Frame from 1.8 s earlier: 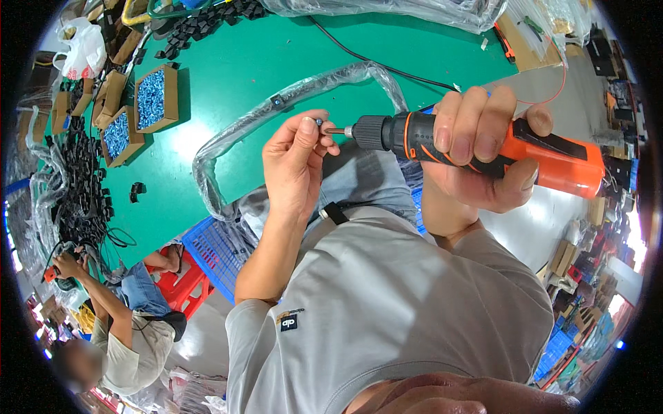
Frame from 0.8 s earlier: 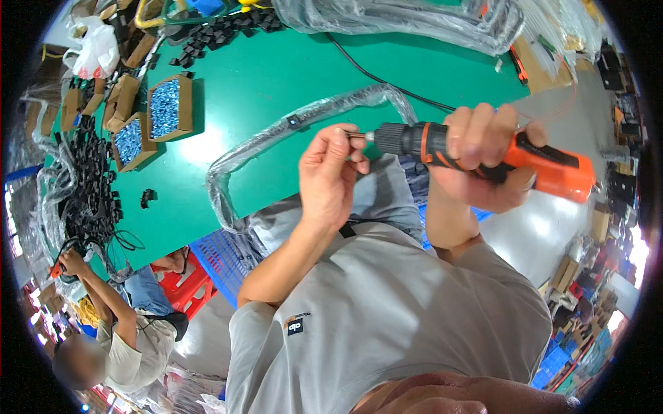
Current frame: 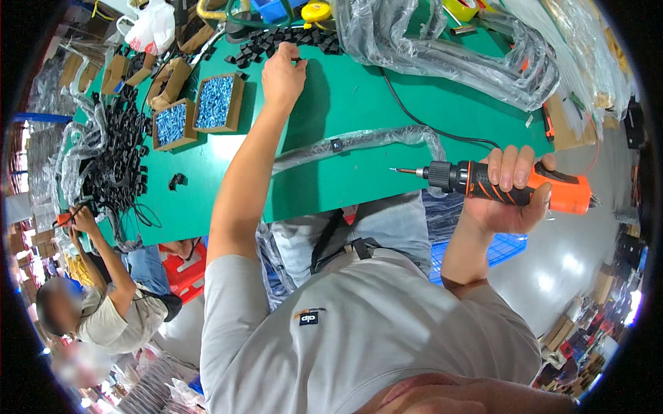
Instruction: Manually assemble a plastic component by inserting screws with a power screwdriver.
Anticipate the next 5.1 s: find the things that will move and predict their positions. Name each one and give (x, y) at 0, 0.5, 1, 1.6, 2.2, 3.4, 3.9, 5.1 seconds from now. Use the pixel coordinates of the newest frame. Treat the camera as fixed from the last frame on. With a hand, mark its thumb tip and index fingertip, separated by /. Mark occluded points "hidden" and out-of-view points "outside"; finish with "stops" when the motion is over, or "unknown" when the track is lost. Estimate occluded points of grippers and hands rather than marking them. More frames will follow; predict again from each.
orange and black power screwdriver: (508, 183) (437, 244) (324, 271) (231, 294) (226, 287) (269, 298) (524, 221) (519, 119)
plastic-wrapped U-shaped tube: (338, 145) (338, 145) (338, 145) (335, 145) (331, 145) (333, 149) (342, 139) (200, 310)
small black plastic clip: (295, 61) (242, 130) (234, 215) (271, 223) (272, 222) (267, 225) (262, 225) (190, 286)
small bluish metal screw: (394, 170) (319, 240) (266, 275) hidden hidden hidden hidden hidden
left hand: (304, 63)/(299, 54) (247, 132)/(240, 130) (233, 221)/(236, 208) (281, 225)/(258, 220) (284, 224)/(258, 218) (275, 223)/(264, 230) (274, 226)/(265, 244) (204, 306)/(196, 299)
right hand: (552, 194)/(552, 156) (497, 269)/(489, 212) (353, 309)/(331, 243) (239, 306)/(221, 277) (230, 288)/(211, 274) (256, 299)/(239, 299) (527, 218)/(544, 187) (501, 106)/(509, 87)

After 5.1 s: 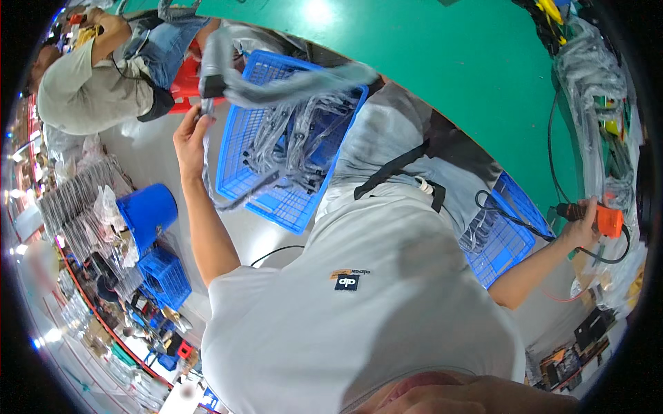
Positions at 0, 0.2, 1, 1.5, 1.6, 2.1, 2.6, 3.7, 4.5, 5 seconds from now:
orange and black power screwdriver: (590, 217) (591, 214) (595, 213) (568, 147) (567, 136) (569, 125) (565, 116) (544, 108) (590, 207) (545, 223)
plastic-wrapped U-shaped tube: (207, 119) (223, 149) (289, 133) (292, 143) (293, 140) (309, 140) (316, 139) (301, 128) hidden hidden
small black plastic clip: (212, 86) (226, 97) hidden hidden hidden hidden hidden hidden hidden hidden
left hand: (210, 119)/(207, 105) (225, 145)/(222, 137) (297, 137)/(291, 127) (293, 137)/(294, 141) (295, 137)/(295, 143) (308, 134)/(309, 138) (312, 132)/(314, 144) (306, 141)/(293, 128) (378, 111)/(371, 111) (576, 132)/(587, 128)
right hand: (591, 198)/(601, 195) (593, 195)/(602, 193) (596, 191)/(606, 188) (554, 138)/(569, 129) (548, 129)/(567, 121) (554, 119)/(571, 112) (548, 111)/(564, 107) (528, 104)/(545, 97) (590, 184)/(597, 189) (554, 196)/(567, 210)

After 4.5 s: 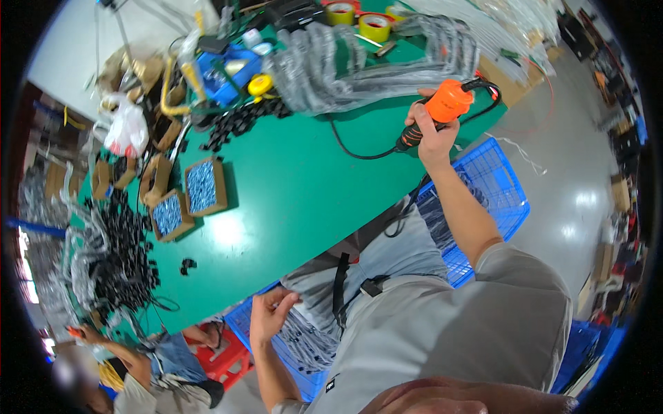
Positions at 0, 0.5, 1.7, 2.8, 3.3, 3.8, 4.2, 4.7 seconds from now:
orange and black power screwdriver: (435, 114) (435, 186) (452, 137) (489, 98) (488, 82) (418, 111) (409, 154) (401, 165)
plastic-wrapped U-shaped tube: hidden (397, 81) (213, 258) (399, 279) (310, 193) stops
left hand: (294, 293)/(294, 295) (376, 95)/(372, 80) (118, 145)/(92, 139) (364, 309)/(372, 265) (365, 172)/(360, 157) (364, 160)/(350, 141) (284, 170)/(277, 163) (246, 139)/(236, 128)
right hand: (411, 113)/(419, 100) (410, 172)/(426, 159) (440, 126)/(444, 115) (484, 61)/(488, 54) (471, 71)/(472, 58) (396, 103)/(396, 82) (381, 159)/(384, 136) (368, 178)/(371, 155)

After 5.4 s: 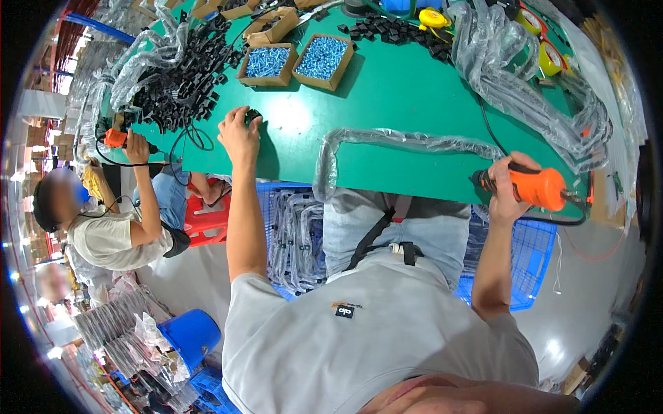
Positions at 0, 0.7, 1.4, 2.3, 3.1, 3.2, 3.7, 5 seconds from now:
orange and black power screwdriver: (520, 184) (519, 180) (513, 181) (549, 221) (542, 209) (541, 202) (514, 144) (485, 113)
small black plastic clip: (251, 116) (325, 121) (426, 139) (426, 139) (426, 139) (425, 139) stops
small bluish metal screw: hidden hidden hidden (417, 163) (432, 181) (450, 175) hidden hidden
left hand: (255, 117)/(241, 107) (421, 148)/(423, 128) (323, 68)/(322, 64) (413, 158)/(420, 154) (429, 177)/(435, 176) (425, 158)/(423, 142) (422, 147)/(420, 130) (424, 148)/(421, 132)
right hand: (499, 166)/(516, 152) (487, 161)/(504, 149) (482, 165)/(502, 152) (577, 240)/(590, 201) (562, 223)/(570, 186) (563, 208)/(570, 175) (487, 127)/(502, 109) (448, 104)/(459, 88)

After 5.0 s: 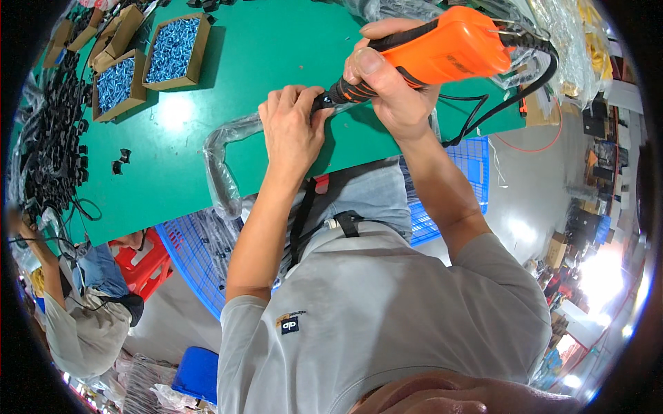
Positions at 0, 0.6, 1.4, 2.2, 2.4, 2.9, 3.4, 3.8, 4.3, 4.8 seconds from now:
orange and black power screwdriver: (414, 62) (385, 44) (439, 123) (419, 128) (426, 129) (432, 135) (535, 203) (530, 199) (517, 142) (525, 142)
small bluish metal screw: hidden hidden hidden hidden hidden hidden (332, 144) (335, 143) (405, 126) (431, 119)
left hand: (328, 110)/(320, 93) (327, 109)/(319, 94) (325, 106)/(314, 87) (182, 62)/(171, 58) (181, 56)/(171, 53) (175, 50)/(167, 47) (328, 144)/(332, 117) (333, 146)/(341, 117) (321, 67)/(318, 34) (251, 11)/(243, 5)
right hand: (356, 59)/(368, 34) (331, 68)/(332, 47) (397, 124)/(413, 86) (377, 131)/(394, 105) (379, 129)/(397, 103) (387, 133)/(404, 109) (549, 213)/(568, 163) (541, 209)/(556, 157) (537, 145)/(540, 113) (547, 149)/(548, 120)

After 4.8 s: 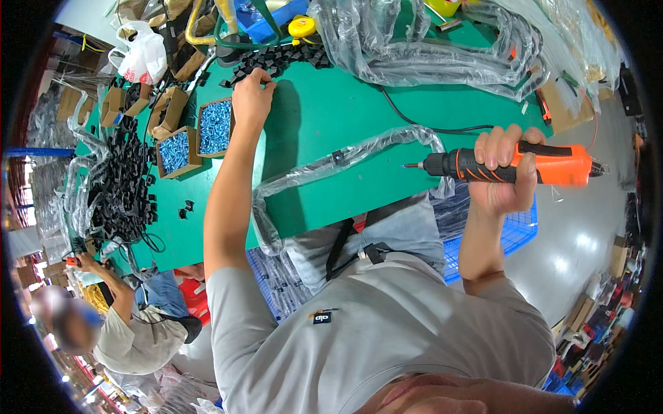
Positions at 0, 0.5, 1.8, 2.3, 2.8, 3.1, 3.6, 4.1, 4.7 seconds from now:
orange and black power screwdriver: (508, 165) (525, 192) (533, 207) (527, 205) (522, 200) (521, 203) (518, 205) (513, 205) (530, 223)
small black plastic clip: (263, 86) (311, 114) (440, 181) (441, 182) (441, 182) (442, 183) (443, 185) (445, 185) (449, 184)
small bluish metal screw: (406, 167) (431, 186) (484, 182) (478, 178) hidden hidden hidden hidden hidden
left hand: (274, 84)/(267, 79) (316, 121)/(308, 107) (437, 192)/(450, 181) (439, 193)/(450, 182) (442, 194)/(451, 181) unknown
right hand: (533, 165)/(531, 132) (546, 194)/(547, 162) (510, 201)/(527, 179) (495, 203)/(511, 180) (485, 193)/(503, 170) (493, 197)/(510, 175) (486, 202)/(500, 187) (478, 205)/(489, 188) (542, 237)/(555, 206)

